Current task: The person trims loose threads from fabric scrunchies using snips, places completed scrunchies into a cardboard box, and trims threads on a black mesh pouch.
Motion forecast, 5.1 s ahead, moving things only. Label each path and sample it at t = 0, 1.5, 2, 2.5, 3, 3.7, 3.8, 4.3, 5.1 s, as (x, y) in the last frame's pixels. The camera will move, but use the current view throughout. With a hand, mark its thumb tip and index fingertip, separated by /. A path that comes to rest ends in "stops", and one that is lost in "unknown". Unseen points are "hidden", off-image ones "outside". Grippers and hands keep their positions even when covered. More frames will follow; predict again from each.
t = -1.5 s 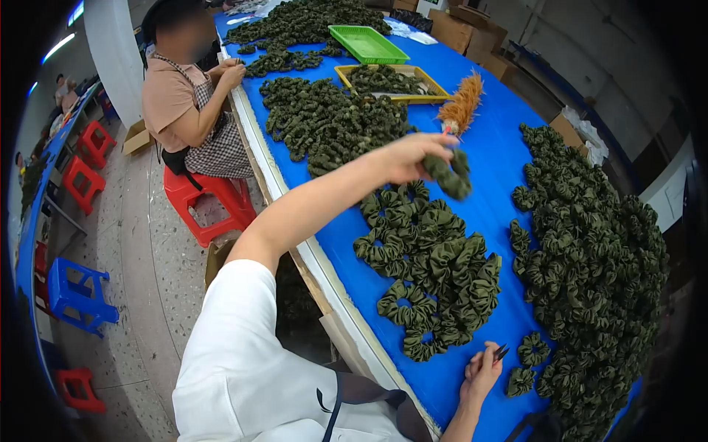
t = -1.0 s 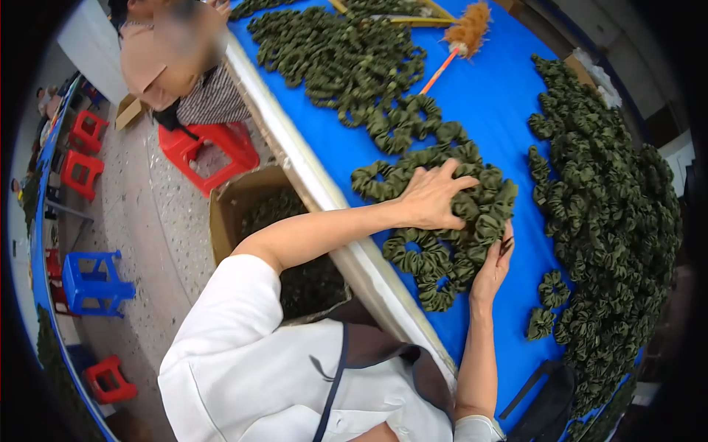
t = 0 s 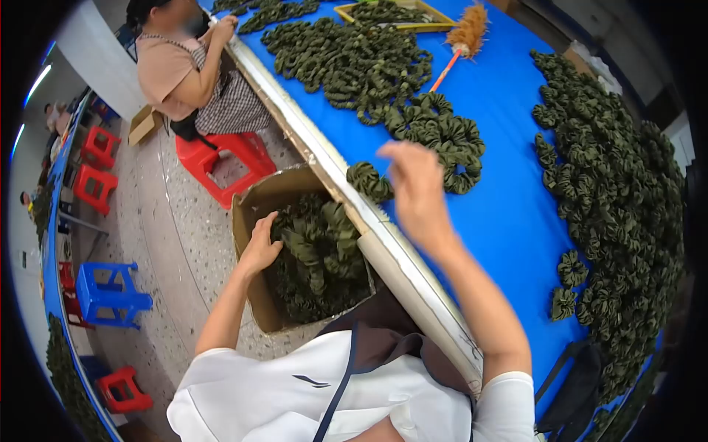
red and black thread snips: hidden hidden hidden hidden hidden hidden hidden (560, 316) (548, 303)
bunch of green scrunchies: (440, 138) (341, 217) hidden hidden hidden hidden hidden hidden hidden
green fabric scrunchie: (572, 269) hidden hidden (578, 279) (555, 276) (560, 360) (537, 345) (533, 321) (528, 314)
left hand: (277, 244)/(282, 219) (320, 220)/(331, 216) (363, 210)/(360, 193) (375, 235)/(380, 229) (536, 261)/(545, 237) (555, 345)/(554, 346) (553, 322)/(554, 320) (540, 316)/(554, 297) (542, 298)/(550, 286)
right hand: (391, 175)/(382, 157) (348, 252)/(329, 238) (541, 238)/(553, 232) (562, 289)/(573, 282) (556, 302)/(559, 297) (551, 390)/(553, 386) (548, 359)/(549, 355) (551, 312)/(549, 304) (545, 307)/(548, 296)

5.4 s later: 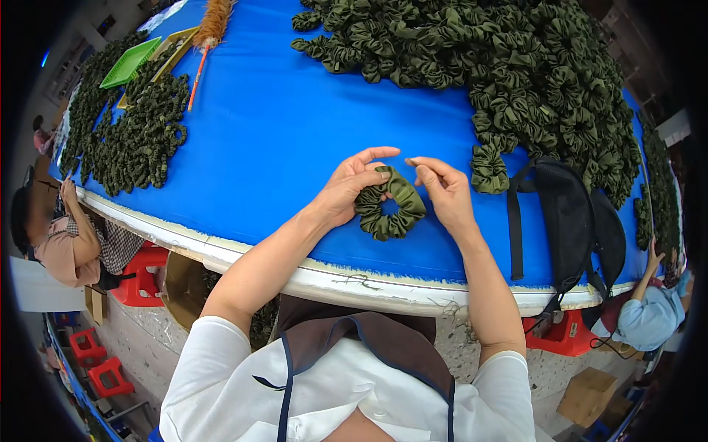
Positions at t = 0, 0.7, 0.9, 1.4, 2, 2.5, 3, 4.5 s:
red and black thread snips: (413, 164) (428, 174) (430, 180) (431, 186) (430, 170) (407, 195) (462, 162) (416, 186)
green fabric scrunchie: (389, 204) (389, 182) (386, 184) (385, 185) (380, 173) (358, 176) (357, 160) (311, 145)
green fabric scrunchie: (489, 170) (489, 170) (489, 170) (489, 170) (489, 170) (489, 170) (489, 170) (373, 200)
left hand: (388, 176)/(396, 153) (382, 180)/(383, 174) (386, 179)/(390, 173) (382, 183)/(390, 178) (378, 163)/(373, 153) (353, 145)/(356, 140) (356, 156)/(351, 125) (378, 177)/(385, 176)
right hand: (411, 176)/(408, 161) (409, 180)/(413, 168) (408, 184)/(410, 171) (408, 188)/(407, 175) (406, 184)/(406, 166) (388, 198)/(384, 204) (448, 171)/(459, 159) (399, 189)/(394, 178)

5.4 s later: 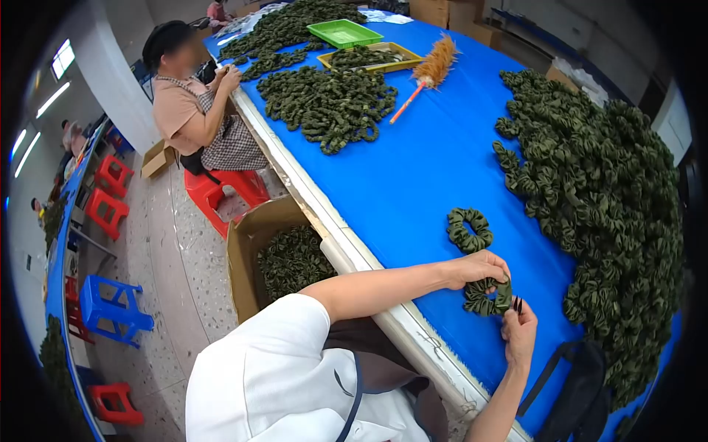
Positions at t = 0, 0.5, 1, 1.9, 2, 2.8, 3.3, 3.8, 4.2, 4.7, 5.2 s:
red and black thread snips: (517, 306) (528, 309) (545, 306) (522, 305) (522, 304) (525, 302) (524, 309) (523, 309) (524, 309) (540, 299) (521, 297)
green fabric scrunchie: (487, 294) (483, 298) (482, 292) (495, 279) (495, 280) (494, 284) (497, 289) (498, 289) (500, 291) (500, 297) (502, 297)
left hand: (506, 280)/(507, 286) (501, 301)/(498, 299) (504, 292)/(505, 290) (497, 289)/(505, 286) (497, 289)/(505, 286) (506, 283)/(506, 279) (510, 290)/(508, 283) (508, 288)/(505, 282) (511, 290)/(508, 284) (510, 292)/(507, 286) (513, 283)/(515, 275)
right hand: (508, 307)/(508, 302) (515, 302)/(512, 309) (543, 299)/(536, 302) (514, 302)/(517, 295) (514, 301)/(517, 295) (518, 302)/(523, 296) (516, 301)/(520, 294) (515, 302)/(520, 294) (515, 301)/(521, 294) (531, 297)/(532, 292) (506, 299)/(506, 291)

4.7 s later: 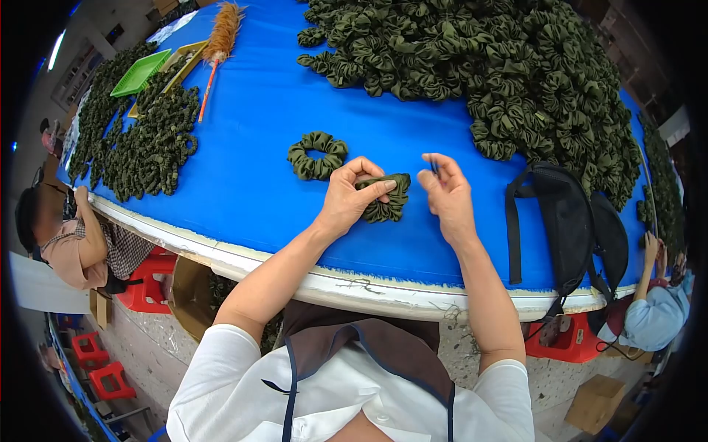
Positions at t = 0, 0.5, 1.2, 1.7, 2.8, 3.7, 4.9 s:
red and black thread snips: (434, 168) (410, 180) (438, 173) (442, 103) hidden (410, 147) hidden
green fabric scrunchie: (385, 198) (383, 198) (391, 187) (339, 171) (300, 158) stops
green fabric scrunchie: hidden hidden hidden hidden (387, 157) (365, 182) (375, 190)
left hand: (391, 186)/(382, 182) (384, 176)/(383, 166) (384, 173)/(383, 158) (343, 157)/(341, 147) (369, 157)/(369, 143) (369, 177)/(372, 163) (383, 185)/(384, 171)
right hand: (422, 173)/(419, 168) (394, 195)/(390, 186) (432, 169)/(424, 175) (424, 104)/(429, 89) (403, 153)/(387, 164) (417, 149)/(407, 145) (402, 164)/(400, 155)

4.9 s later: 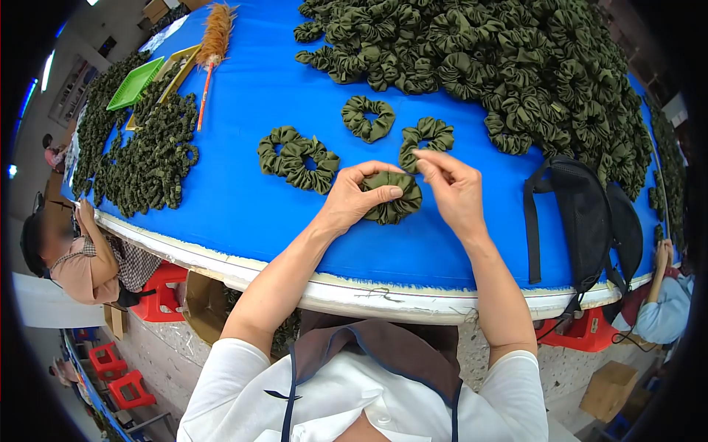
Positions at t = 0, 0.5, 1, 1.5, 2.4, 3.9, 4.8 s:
red and black thread snips: hidden (417, 173) (417, 174) (407, 182) (407, 187) (424, 185) (426, 165)
green fabric scrunchie: (391, 197) (386, 191) (380, 190) (369, 202) (369, 201) (372, 176) (393, 167)
left hand: (399, 191)/(399, 175) (389, 186)/(391, 180) (382, 185)/(386, 179) (374, 193)/(372, 188) (373, 191)/(373, 187) (381, 187)/(378, 181) (372, 163)/(371, 159)
right hand: (418, 167)/(415, 157) (420, 179)/(414, 174) (414, 179)/(408, 175) (412, 178)/(406, 185) (397, 192)/(394, 188) (405, 188)/(400, 166) (407, 175)/(397, 175)

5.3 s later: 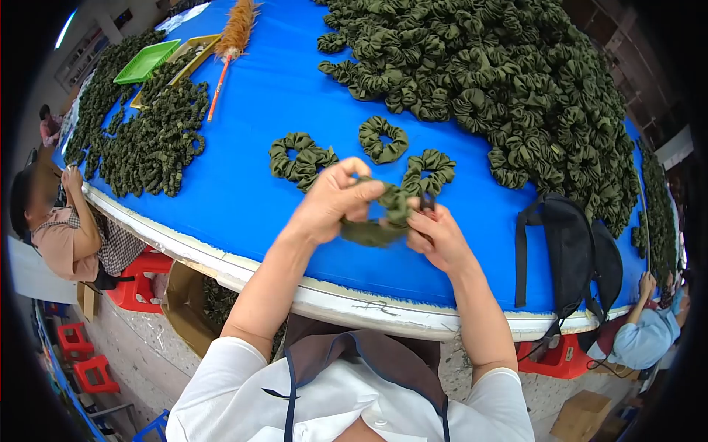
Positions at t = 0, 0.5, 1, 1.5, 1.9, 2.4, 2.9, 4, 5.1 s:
red and black thread snips: (427, 204) (472, 171) (449, 172) (441, 189) (437, 179) (435, 193) (480, 168) (421, 203) (428, 193)
green fabric scrunchie: (378, 213) (317, 184) stops
green fabric scrunchie: (383, 139) (405, 142) (394, 165) (402, 187) (400, 192) (405, 202) (425, 231) (391, 225) (393, 215)
left hand: (373, 185)/(360, 180) (402, 154)/(404, 135) (404, 157)/(402, 149) (417, 165)/(417, 162) (419, 159)/(419, 160) (427, 167)/(429, 170) (446, 231)/(452, 208) (395, 216)/(413, 183) (395, 208)/(414, 170)
right hand: (415, 208)/(401, 199) (464, 176)/(456, 166) (449, 176)/(440, 167) (428, 191)/(429, 174) (430, 190)/(429, 175) (433, 196)/(428, 186) (480, 172)/(476, 162) (421, 210)/(415, 202) (425, 202)/(421, 190)

